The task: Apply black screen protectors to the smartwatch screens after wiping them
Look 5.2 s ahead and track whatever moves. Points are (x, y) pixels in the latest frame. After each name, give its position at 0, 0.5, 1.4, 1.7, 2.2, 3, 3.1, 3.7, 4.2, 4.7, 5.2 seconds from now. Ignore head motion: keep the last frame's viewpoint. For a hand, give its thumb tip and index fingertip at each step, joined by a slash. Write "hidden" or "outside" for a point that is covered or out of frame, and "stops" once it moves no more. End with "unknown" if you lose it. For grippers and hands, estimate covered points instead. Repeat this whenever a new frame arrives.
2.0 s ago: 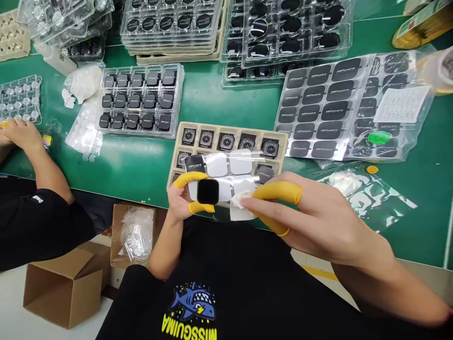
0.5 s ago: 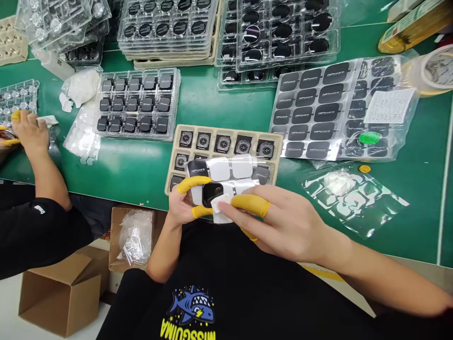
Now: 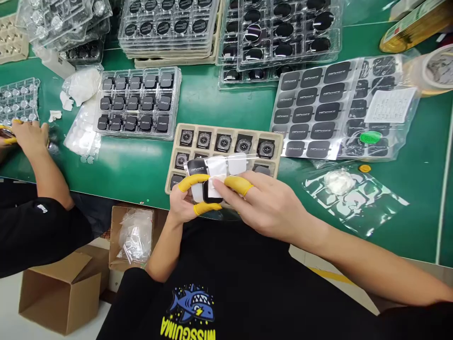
square black smartwatch: (212, 192) (207, 193) (209, 192) (208, 193) (211, 194) (220, 210) (225, 215) (247, 229) (247, 226) (242, 223) (244, 222)
small white wiping cloth: (216, 181) (226, 209) (230, 203) (226, 219) (241, 194) (348, 186) (346, 184) (358, 192) stops
clear sheet of screen protectors: (225, 172) (221, 176) (223, 178) (226, 179) (226, 180) (230, 196) (235, 200) (242, 210) (243, 205) (240, 203) (239, 202)
black screen protector: (197, 167) (192, 167) (196, 167) (196, 167) (199, 168) (209, 182) (214, 186) (239, 201) (240, 196) (238, 199) (235, 197)
left hand: (220, 214)/(208, 179) (215, 220)/(203, 179) (214, 215)/(204, 178) (211, 218)/(202, 179) (216, 220)/(207, 179) (222, 237)/(219, 195) (228, 241)/(227, 200) (249, 252)/(255, 218) (249, 244)/(254, 213) (242, 231)/(241, 216) (248, 235)/(248, 209)
right hand: (233, 194)/(215, 187) (243, 216)/(225, 207) (247, 205)/(229, 201) (246, 224)/(227, 216) (260, 198)/(233, 194) (347, 194)/(349, 185) (344, 196)/(348, 189) (251, 199)/(241, 190) (253, 197)/(244, 186) (254, 194)/(247, 195) (254, 199)/(247, 200)

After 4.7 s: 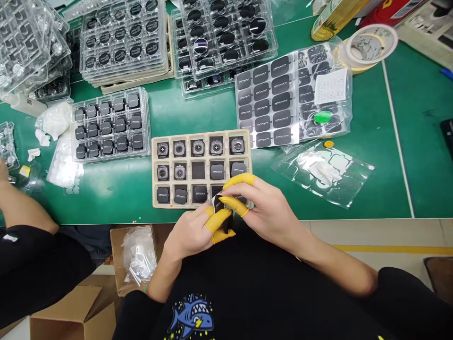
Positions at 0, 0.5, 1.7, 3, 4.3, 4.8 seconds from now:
square black smartwatch: (227, 224) (227, 223) (220, 226) (201, 209) stops
clear sheet of screen protectors: (220, 206) (217, 205) (215, 203) (198, 189) stops
black screen protector: (218, 202) (214, 201) (226, 195) (200, 208) stops
left hand: (229, 231)/(226, 217) (234, 235)/(227, 210) (227, 242)/(223, 214) (211, 232)/(196, 195) stops
right hand: (228, 195)/(222, 197) (230, 199)/(222, 203) (235, 185)/(235, 193) (207, 205)/(215, 209) (202, 204)/(210, 207) (202, 203)/(206, 202)

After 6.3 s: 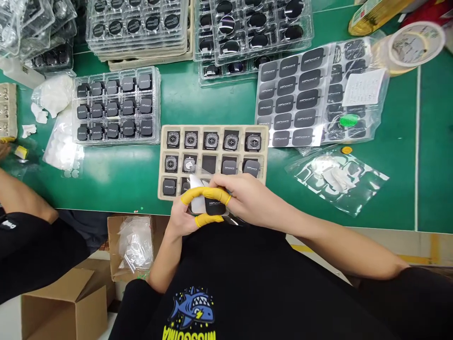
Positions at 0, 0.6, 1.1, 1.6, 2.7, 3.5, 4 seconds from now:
square black smartwatch: (215, 205) (208, 181) (209, 164) stops
clear sheet of screen protectors: (201, 192) (193, 195) (159, 209) (181, 217) (187, 233) (178, 250) (206, 232)
black screen protector: (215, 205) (208, 180) (209, 164) stops
left hand: (220, 223)/(210, 191) (189, 210)/(184, 196) (145, 223)/(141, 222) (172, 213)/(169, 208) (172, 243)/(161, 221) (171, 273)/(172, 260) (191, 282)/(180, 212)
right hand: (215, 194)/(216, 199) (205, 179)/(213, 177) (208, 164)/(208, 166) (206, 197)/(198, 193) (201, 226)/(198, 207) (211, 266)/(212, 216) (220, 244)/(217, 218)

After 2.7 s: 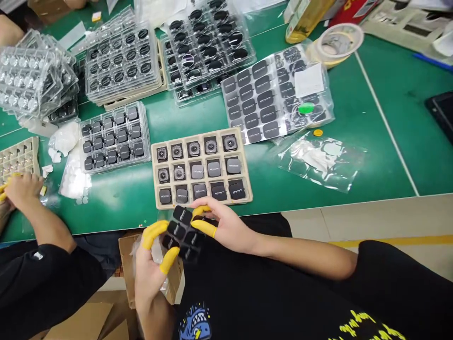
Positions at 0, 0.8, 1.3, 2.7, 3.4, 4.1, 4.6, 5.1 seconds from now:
square black smartwatch: (180, 173) (180, 173) (180, 173) (182, 176) (182, 178) (185, 178) (200, 201) (184, 213)
clear sheet of screen protectors: (184, 234) (177, 251) (197, 229) (158, 199) (157, 197) (160, 192) (164, 186) (178, 193)
left hand: (172, 247)/(162, 229) (171, 271)/(173, 262) (187, 275)/(173, 215) (153, 216)/(160, 212) (156, 220)/(165, 217) (159, 217)/(166, 201) (173, 221)/(173, 203) (187, 219)/(187, 208)
right hand: (192, 224)/(189, 209) (204, 259)/(197, 212) (211, 238)/(205, 215) (184, 180)/(185, 176) (186, 180)/(184, 176) (186, 181)/(181, 176) (199, 206)/(204, 190) (191, 229)/(187, 204)

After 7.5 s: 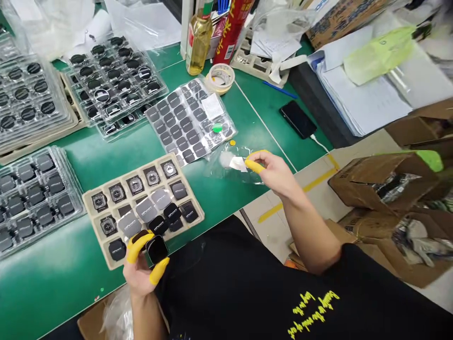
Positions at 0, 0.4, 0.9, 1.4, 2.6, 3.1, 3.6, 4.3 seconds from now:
square black smartwatch: (156, 249) (158, 251) (159, 247) (162, 249) (156, 253) (151, 257) (154, 257) (150, 261)
small white wiping cloth: (238, 164) (225, 158) (247, 165) (160, 257) (157, 260) (155, 243) (169, 243) (164, 238)
clear sheet of screen protectors: (151, 218) (151, 219) (151, 215) (159, 217) (157, 222) (148, 225) (151, 227) (148, 229)
left hand: (165, 253)/(147, 239) (164, 254)/(149, 242) (170, 253)/(151, 236) (179, 260)/(158, 237) (173, 259)/(157, 236) (169, 269)/(142, 244) (172, 273)/(149, 243) (166, 279)/(144, 247)
right hand: (242, 164)/(245, 165) (226, 152)/(227, 147) (252, 164)/(251, 163) (166, 256)/(157, 260) (161, 256)/(154, 260) (167, 234)/(143, 248) (173, 236)/(160, 249) (170, 233)/(155, 247)

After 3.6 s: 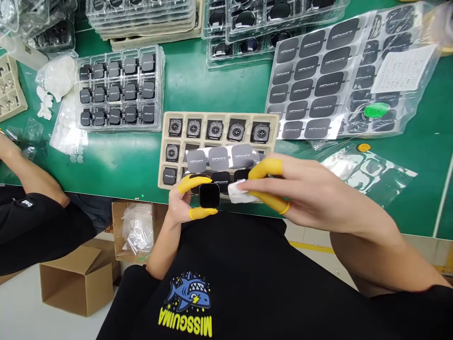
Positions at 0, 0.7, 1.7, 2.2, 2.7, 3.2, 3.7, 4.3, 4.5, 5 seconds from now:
square black smartwatch: (209, 195) (206, 196) (206, 198) (210, 201) (196, 200) (205, 201) (204, 196) (211, 198) (199, 192) (206, 197)
small white wiping cloth: (240, 193) (243, 185) (206, 202) (233, 187) (238, 210) (241, 190) (231, 182) (210, 189) (227, 186) (210, 188)
clear sheet of screen protectors: (220, 169) (218, 169) (223, 167) (221, 172) (206, 170) (216, 170) (213, 166) (215, 166) (204, 167) (214, 167)
left hand: (220, 218)/(211, 182) (214, 219)/(206, 182) (220, 219)/(211, 183) (217, 224)/(208, 186) (206, 220)/(196, 182) (214, 229)/(203, 185) (217, 222)/(203, 180) (221, 219)/(206, 181) (212, 213)/(197, 178) (215, 221)/(201, 180)
right hand: (255, 189)/(233, 192) (259, 184)/(237, 186) (224, 199)/(205, 203) (254, 184)/(233, 184) (249, 198)/(232, 208) (257, 184)/(229, 187) (242, 183)/(221, 180) (228, 191)/(207, 191) (246, 184)/(228, 188) (231, 183)/(206, 184)

